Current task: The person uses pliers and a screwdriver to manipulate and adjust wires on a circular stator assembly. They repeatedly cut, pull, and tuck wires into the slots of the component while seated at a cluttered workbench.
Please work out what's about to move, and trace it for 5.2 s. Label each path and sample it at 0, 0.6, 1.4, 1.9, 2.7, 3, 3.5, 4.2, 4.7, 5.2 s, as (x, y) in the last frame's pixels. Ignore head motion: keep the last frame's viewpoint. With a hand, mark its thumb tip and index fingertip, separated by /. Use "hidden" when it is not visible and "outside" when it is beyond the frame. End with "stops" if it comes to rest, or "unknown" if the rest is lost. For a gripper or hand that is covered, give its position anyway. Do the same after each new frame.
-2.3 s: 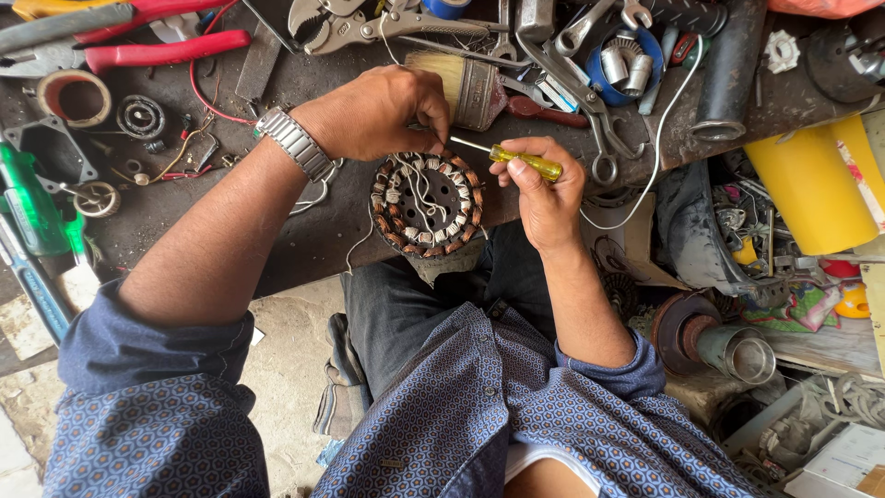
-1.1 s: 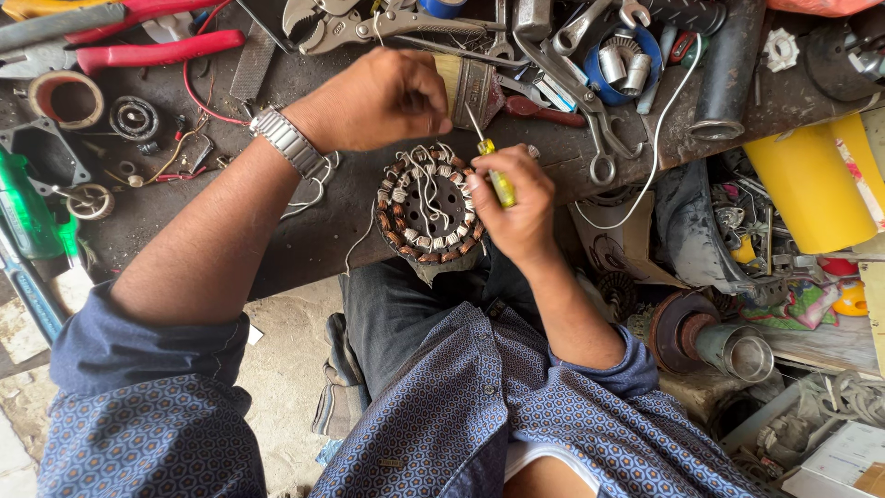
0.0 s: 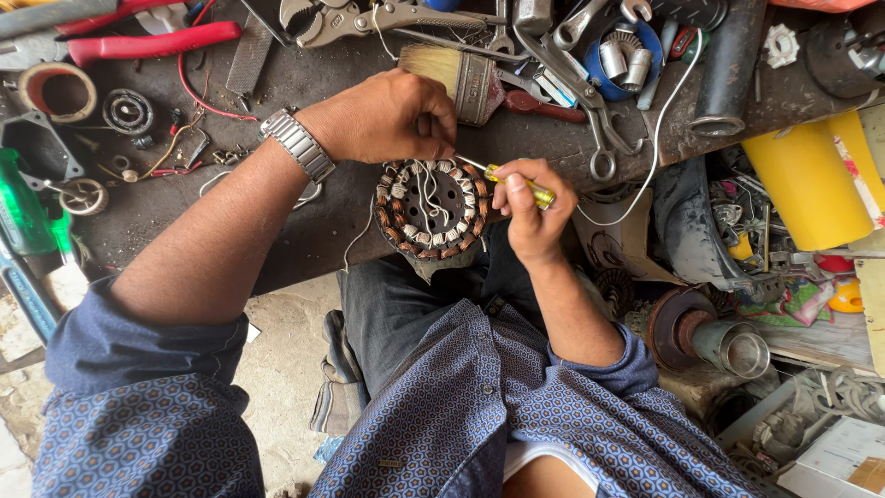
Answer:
yellow-handled screwdriver: (509, 181) (485, 208) (484, 206) (492, 175) (519, 166) stops
white binding string: (437, 155) (439, 155) (442, 151) (440, 149) (452, 134) (438, 144) (435, 160) (437, 162) (444, 157) (451, 148)
left hand: (445, 155)/(445, 144) (434, 158)/(448, 148) (435, 158)/(446, 141) (438, 159)/(440, 139) (450, 121)/(445, 104) (440, 77)/(445, 55) (450, 154)/(451, 145) (446, 153)/(448, 145) (441, 160)/(449, 147) (445, 146)/(445, 137)
right hand: (515, 177)/(501, 175) (477, 202)/(478, 194) (468, 203)/(470, 192) (476, 189)/(469, 175) (505, 176)/(500, 157) (505, 175)/(500, 156) (505, 176)/(500, 157) (508, 177)/(501, 158) (507, 176)/(506, 152) (509, 175)/(507, 151)

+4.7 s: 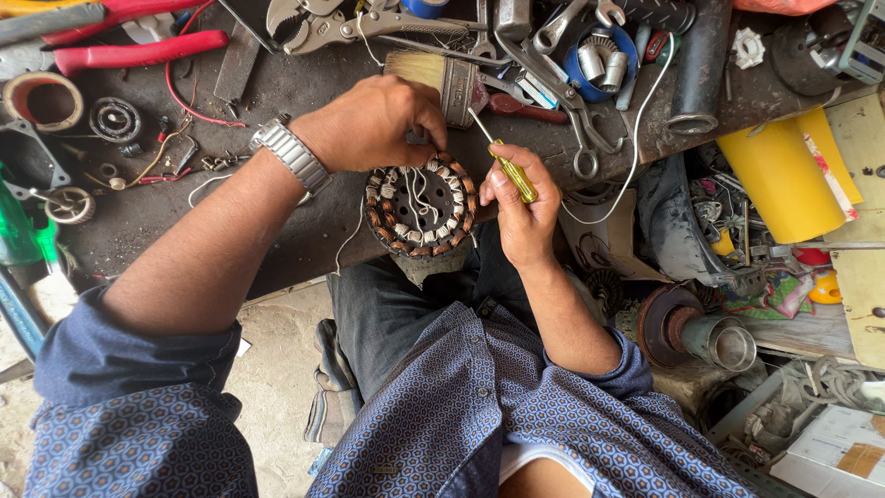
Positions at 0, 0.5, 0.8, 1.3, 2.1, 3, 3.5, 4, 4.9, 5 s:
yellow-handled screwdriver: (506, 160) (506, 159) (507, 160) (497, 176) (490, 174) (483, 160) (502, 123) (501, 155) (487, 166) (487, 163)
white binding string: (431, 158) (437, 148) (435, 143) (428, 140) (421, 146) (419, 146) (449, 115) (422, 101) (428, 127) (428, 127)
left hand: (428, 161)/(436, 148) (432, 146)/(431, 138) (430, 149)/(441, 130) (428, 126)/(431, 117) (421, 141)/(422, 135) (428, 137)/(421, 129) (432, 149)/(437, 143) (408, 53)/(412, 38) (423, 102)/(417, 95) (426, 103)/(420, 93)
right hand: (494, 174)/(492, 151) (496, 173)/(493, 150) (497, 173)/(495, 150) (498, 177)/(485, 167) (489, 177)/(476, 171) (486, 159)/(473, 159) (530, 133)/(511, 117) (508, 161)/(491, 148) (481, 171)/(476, 157) (480, 170)/(475, 154)

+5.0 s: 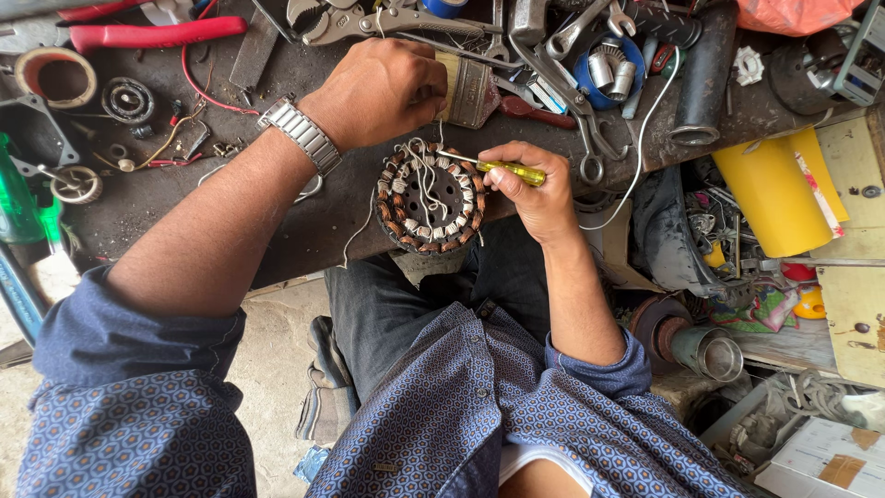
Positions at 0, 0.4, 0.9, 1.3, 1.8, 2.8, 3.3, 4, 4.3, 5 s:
yellow-handled screwdriver: (498, 167) (498, 166) (502, 164) (501, 163) (514, 144) (505, 152) (496, 167) (497, 164) stops
white binding string: (441, 129) (439, 131) (439, 130) (437, 130) (450, 130) (432, 117) (427, 107) (428, 111) (430, 119) (438, 127)
left hand: (441, 104)/(434, 95) (442, 106)/(437, 97) (439, 106)/(434, 96) (439, 107)/(435, 99) (429, 116)/(444, 109) (417, 9)/(410, 17) (441, 51)/(431, 41) (444, 59)/(436, 51) (446, 67)/(436, 60) (444, 98)/(437, 89)
right hand: (491, 173)/(486, 157) (496, 174)/(488, 161) (500, 164)/(492, 156) (499, 163)/(489, 153) (530, 154)/(519, 139) (514, 155)/(503, 145) (493, 169)/(489, 157) (494, 166)/(490, 156) (495, 162)/(487, 153) (505, 157)/(499, 152)

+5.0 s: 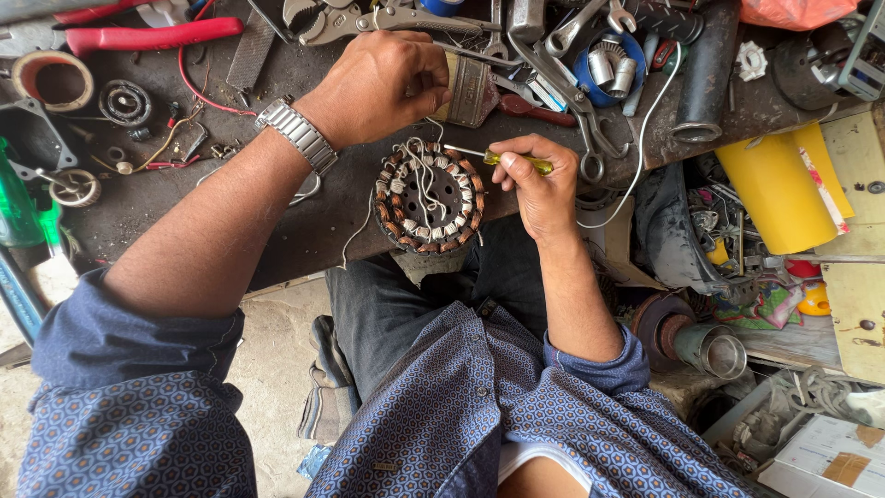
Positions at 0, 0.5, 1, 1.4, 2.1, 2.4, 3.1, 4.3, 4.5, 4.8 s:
yellow-handled screwdriver: (502, 159) (496, 159) (497, 150) (511, 144) (516, 143) (525, 160) (583, 235) (551, 225) (548, 224) (538, 199)
white binding string: (437, 126) (437, 126) (433, 129) (438, 142) (447, 138) (464, 149) (554, 258) stops
left hand: (443, 96)/(436, 87) (443, 98)/(435, 88) (437, 106)/(439, 98) (436, 164)/(451, 144) (442, 133)/(444, 127) (455, 138)/(463, 131) (250, 135)/(202, 99) (518, 285)/(462, 220) stops
right hand: (505, 155)/(498, 150) (494, 160)/(488, 151) (507, 154)/(497, 144) (530, 146)/(517, 136) (539, 145)/(524, 136) (541, 161)/(526, 148) (587, 233)/(579, 222) (543, 224)/(543, 213) (540, 222)/(540, 210) (536, 202)/(530, 186)

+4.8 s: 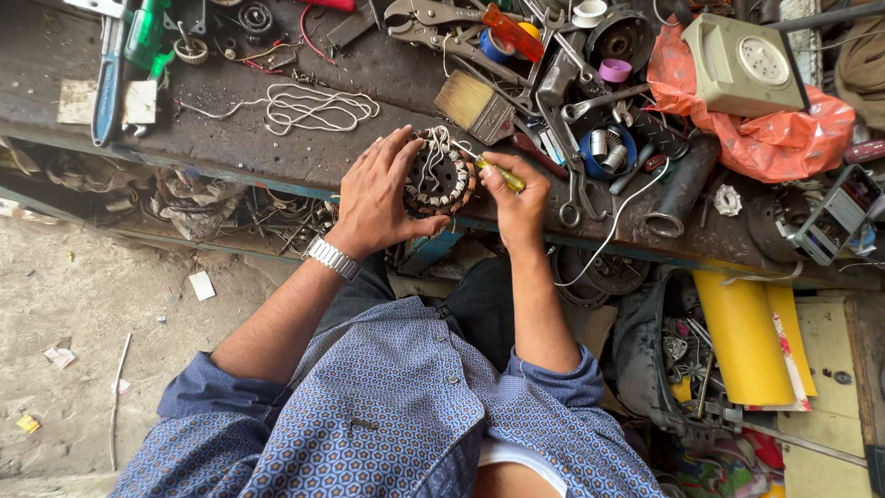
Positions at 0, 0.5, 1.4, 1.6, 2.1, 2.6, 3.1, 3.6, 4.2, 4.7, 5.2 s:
yellow-handled screwdriver: (489, 167) (506, 156) (507, 164) (504, 163) (517, 147) (521, 149) (518, 151) (513, 156) (501, 163) stops
white binding string: (460, 144) (460, 144) (450, 123) (467, 126) (481, 119) (420, 80) (429, 90) stops
looped white lead strings: (431, 160) (431, 160) (431, 160) (431, 160) (431, 160) (431, 160) (422, 147) (380, 141) stops
left hand: (444, 222)/(416, 139) (441, 220)/(415, 136) (445, 110)/(442, 121) (438, 41)/(442, 61) (455, 130)/(454, 118) outside (426, 96)/(424, 96) (188, 63)/(188, 70) (287, 86)/(279, 94) (296, 96)/(287, 104) (295, 96)/(289, 103)
right hand: (486, 168)/(486, 154) (515, 162)/(508, 147) (510, 168)/(505, 154) (508, 167)/(503, 154) (516, 159)/(510, 146) (520, 160)/(514, 146) (518, 162)/(509, 149) (512, 161)/(504, 153) (498, 164)/(499, 153) stops

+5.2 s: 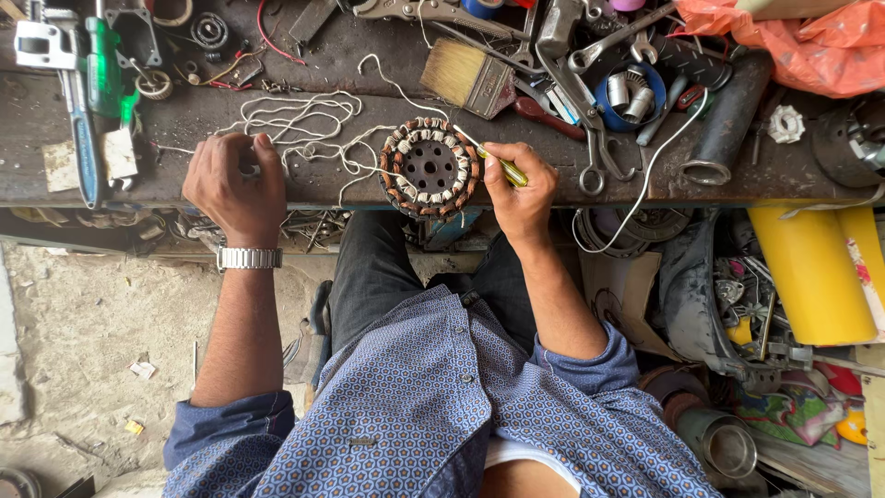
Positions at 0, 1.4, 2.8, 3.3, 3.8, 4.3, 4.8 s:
yellow-handled screwdriver: (494, 159) (481, 166) (475, 167) (469, 164) (467, 167) (467, 164) (479, 153)
right hand: (487, 156)/(488, 148) (473, 160)/(477, 153) (471, 166)/(473, 156) (462, 162)/(464, 153) (461, 167)/(462, 157) (460, 162)/(462, 153) (472, 150)/(472, 144)

